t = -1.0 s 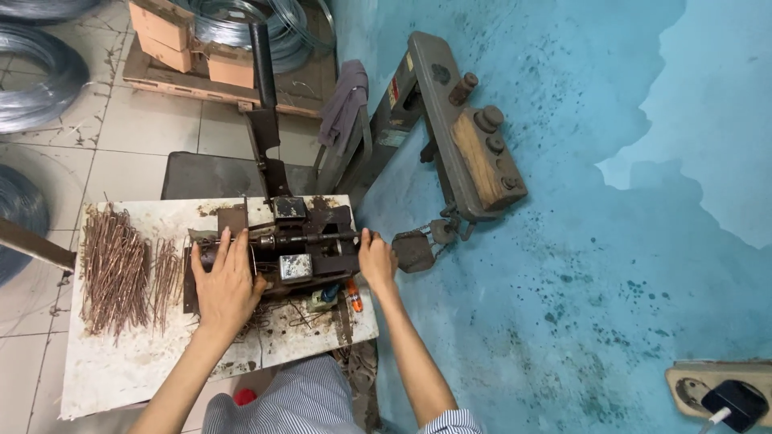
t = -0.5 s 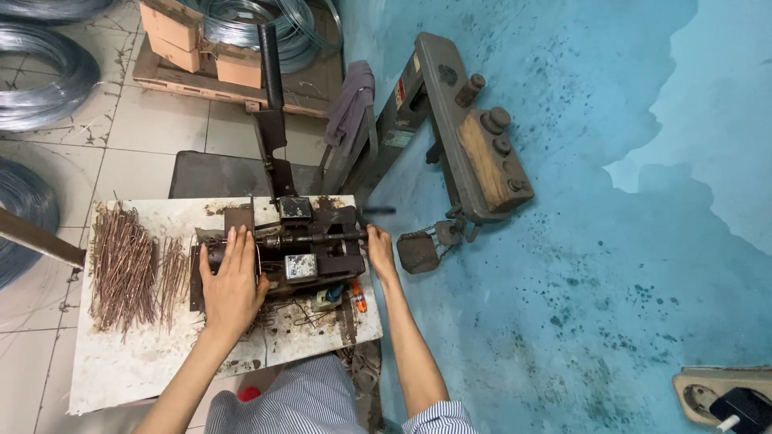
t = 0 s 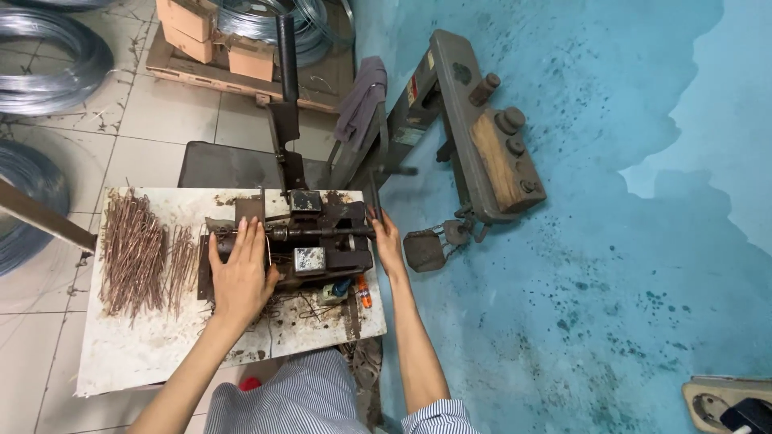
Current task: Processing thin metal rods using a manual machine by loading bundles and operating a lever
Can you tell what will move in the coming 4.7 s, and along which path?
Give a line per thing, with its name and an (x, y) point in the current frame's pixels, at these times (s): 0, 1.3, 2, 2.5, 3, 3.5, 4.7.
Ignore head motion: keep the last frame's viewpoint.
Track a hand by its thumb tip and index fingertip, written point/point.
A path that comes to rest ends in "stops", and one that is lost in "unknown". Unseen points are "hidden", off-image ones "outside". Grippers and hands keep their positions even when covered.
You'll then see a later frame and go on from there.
machine lever with black grip: (288, 80) (288, 80) (302, 191) (311, 266) (311, 268) (314, 265) (316, 263)
black metal hand crank: (376, 198) (389, 255) (389, 255) (393, 252) (372, 250) (399, 233) (391, 266)
left hand: (272, 268)/(262, 226) (289, 146)/(240, 105) (366, 218)/(353, 146) (343, 344)/(339, 336) (364, 335)/(345, 334) (366, 334)/(353, 327) (358, 327)/(354, 320)
right hand: (374, 216)/(373, 199) (346, 221)/(352, 210) (351, 222)/(356, 218) (379, 219)/(373, 215) (362, 277)/(371, 270) (434, 240)/(425, 228) (422, 310)/(418, 307)

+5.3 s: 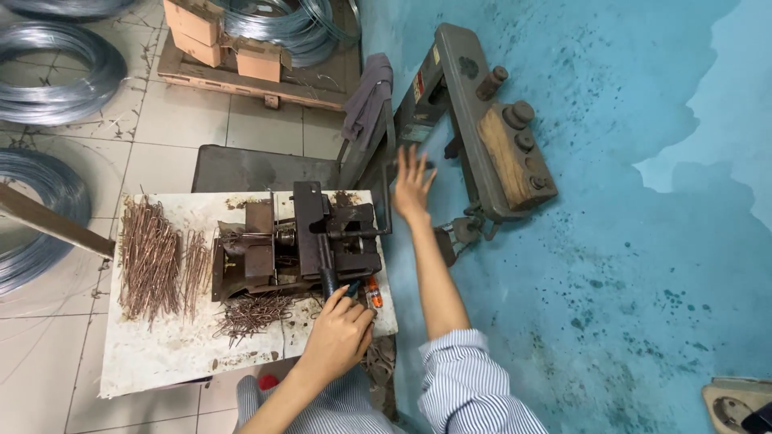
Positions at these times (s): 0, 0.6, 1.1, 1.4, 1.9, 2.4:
black metal hand crank: (387, 197) (395, 272) (399, 198) (382, 208) (388, 265) (407, 210)
right hand: (402, 188)/(401, 148) (413, 319)/(410, 306) (420, 175)/(424, 142) (405, 208)/(388, 171) (399, 297)/(398, 290) (423, 181)/(442, 168)

